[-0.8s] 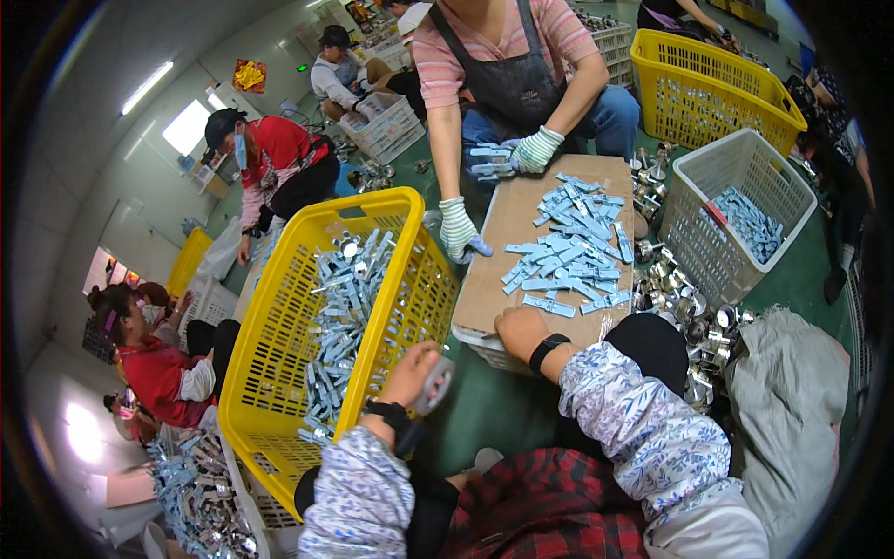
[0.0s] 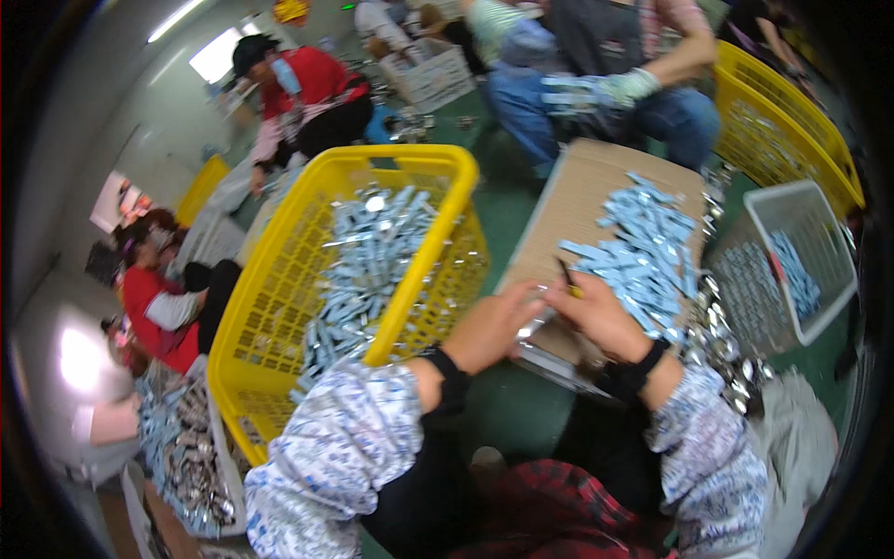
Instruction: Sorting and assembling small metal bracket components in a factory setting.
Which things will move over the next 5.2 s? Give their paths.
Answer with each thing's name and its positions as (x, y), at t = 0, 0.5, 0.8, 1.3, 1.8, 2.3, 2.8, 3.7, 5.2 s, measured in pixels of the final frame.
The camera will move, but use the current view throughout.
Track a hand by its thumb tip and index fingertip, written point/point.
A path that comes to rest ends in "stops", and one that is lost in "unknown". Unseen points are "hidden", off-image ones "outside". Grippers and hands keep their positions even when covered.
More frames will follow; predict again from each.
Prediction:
roll of clear tape: (532, 321) (537, 319) (534, 334) (500, 353) (473, 321) (471, 310) stops
small black and yellow cutter: (568, 278) (581, 275) (601, 269) (569, 279) (610, 225) hidden hidden (576, 322) (577, 321)
left hand: (538, 308)/(535, 295) (551, 294)/(566, 298) (558, 307)/(572, 310) (530, 317)/(532, 328) (471, 282)/(480, 286) (462, 268)/(469, 256) (466, 271)/(466, 247) (462, 269)/(461, 243) (462, 271)/(459, 241)
right hand: (550, 294)/(549, 299) (562, 282)/(561, 294) (578, 280)/(577, 294) (551, 289)/(554, 296) (595, 238)/(590, 247) (581, 317)/(576, 312) (587, 325)/(582, 320) (592, 328)/(591, 326) (592, 329)/(590, 326)

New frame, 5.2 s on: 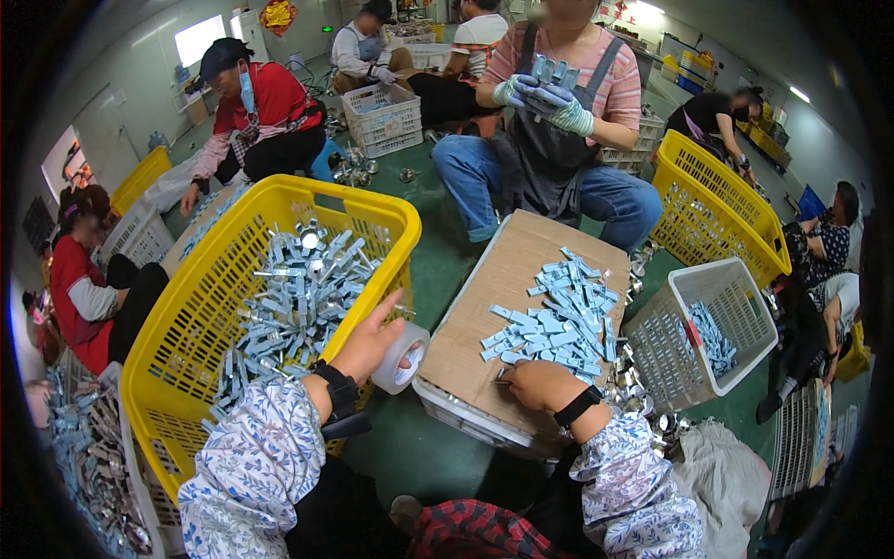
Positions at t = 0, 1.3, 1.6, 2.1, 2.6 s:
roll of clear tape: (402, 358) (401, 360) (400, 357) (419, 332) (444, 323)
left hand: (403, 324)/(401, 294) (403, 328)/(399, 299) (404, 323)/(400, 294) (424, 302)/(421, 271) (449, 293)/(444, 261)

